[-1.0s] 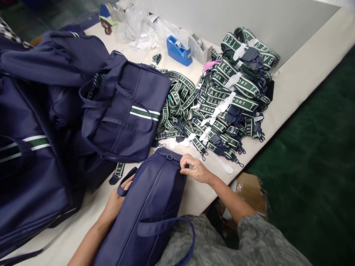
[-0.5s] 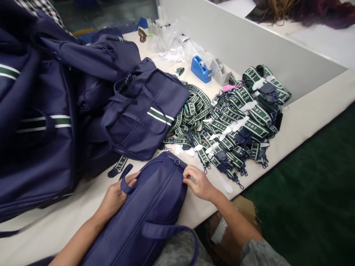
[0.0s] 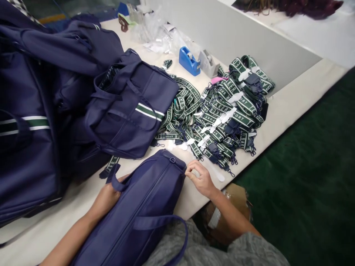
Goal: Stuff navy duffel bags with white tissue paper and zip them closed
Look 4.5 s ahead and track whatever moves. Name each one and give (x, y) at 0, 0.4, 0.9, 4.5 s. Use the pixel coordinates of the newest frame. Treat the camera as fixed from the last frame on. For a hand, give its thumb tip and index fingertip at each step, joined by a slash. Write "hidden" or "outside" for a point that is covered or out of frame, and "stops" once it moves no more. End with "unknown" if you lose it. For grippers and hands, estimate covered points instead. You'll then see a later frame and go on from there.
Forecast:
navy duffel bag: (139, 212) (143, 209) (136, 217) (132, 260)
left hand: (126, 184)/(132, 175) (125, 193)/(136, 177) (126, 199)/(136, 183) outside
right hand: (187, 172)/(185, 173) (192, 156)/(174, 162) (163, 155)/(155, 154) unknown

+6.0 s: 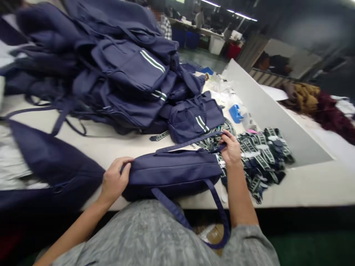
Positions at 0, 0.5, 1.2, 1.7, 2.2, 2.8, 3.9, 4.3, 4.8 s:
navy duffel bag: (172, 174) (169, 176) (166, 176) (167, 178) (167, 176) (165, 177) (166, 179) (166, 178) (115, 181)
left hand: (132, 165)/(133, 161) (117, 182)/(116, 178) (116, 186)/(114, 183) (113, 180)/(111, 186) (114, 176)/(113, 179) (108, 177)/(104, 181) (111, 176)/(111, 178) (112, 176)/(111, 186) (109, 180)/(104, 183)
right hand: (220, 136)/(222, 132) (208, 139)/(210, 137) (204, 141)/(206, 139) (205, 142)/(206, 139) (184, 157)/(183, 153) (179, 161)/(178, 160) (177, 162)/(177, 162) (178, 164)/(178, 163) unknown

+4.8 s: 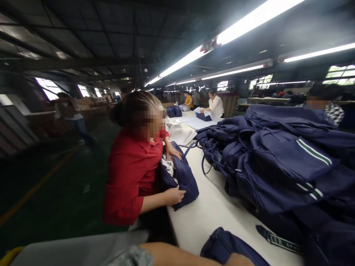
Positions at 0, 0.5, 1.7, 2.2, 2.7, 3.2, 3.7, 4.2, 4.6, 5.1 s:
navy duffel bag: (233, 250) outside outside outside outside outside outside outside outside outside
left hand: (230, 243)/(223, 238) (232, 246)/(238, 236) (238, 235)/(244, 237) (237, 237)/(241, 235) (238, 241)/(245, 236) (229, 233)/(232, 227) (226, 238)/(230, 224) (225, 235)/(230, 224) (227, 236)/(232, 225) (224, 228)/(231, 223)

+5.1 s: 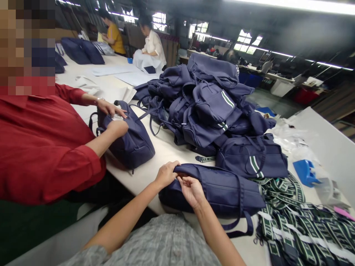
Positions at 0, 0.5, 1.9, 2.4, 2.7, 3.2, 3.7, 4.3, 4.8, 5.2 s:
navy duffel bag: (212, 191) (218, 190) (208, 186) (198, 186) (195, 192) (199, 198) (199, 198) (196, 200) (198, 194) (202, 192)
left hand: (175, 173)/(180, 167) (175, 171)/(180, 170) (174, 170)/(173, 167) (174, 168)/(172, 167) (173, 174)/(170, 173) (173, 184)/(171, 181) (171, 184)/(172, 181) (172, 183)/(171, 187) (170, 179)/(171, 182) (170, 187)/(174, 179)
right hand: (182, 179)/(187, 176) (192, 183)/(192, 168) (177, 188)/(178, 183) (175, 191)/(175, 186) (176, 203)/(177, 195) (177, 221)/(173, 206) (177, 220)/(166, 196) (175, 220)/(165, 207) (176, 203)/(172, 195) (178, 210)/(174, 196)

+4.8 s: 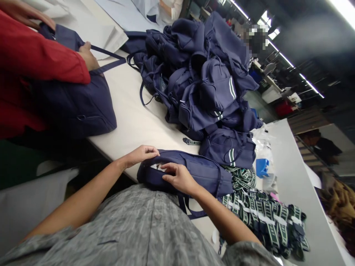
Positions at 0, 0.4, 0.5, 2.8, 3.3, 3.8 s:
navy duffel bag: (185, 174) (188, 173) (192, 174) (197, 170) (194, 168) (198, 172)
left hand: (158, 155)/(159, 158) (157, 163)/(162, 156) (155, 162)/(163, 156) (166, 161)/(163, 156) (173, 158)/(169, 155) (182, 163)/(175, 164)
right hand: (162, 179)/(158, 171) (162, 185)/(160, 172) (162, 182)/(160, 171) (200, 195)/(197, 190) (187, 186)/(184, 184) (203, 176)/(203, 180)

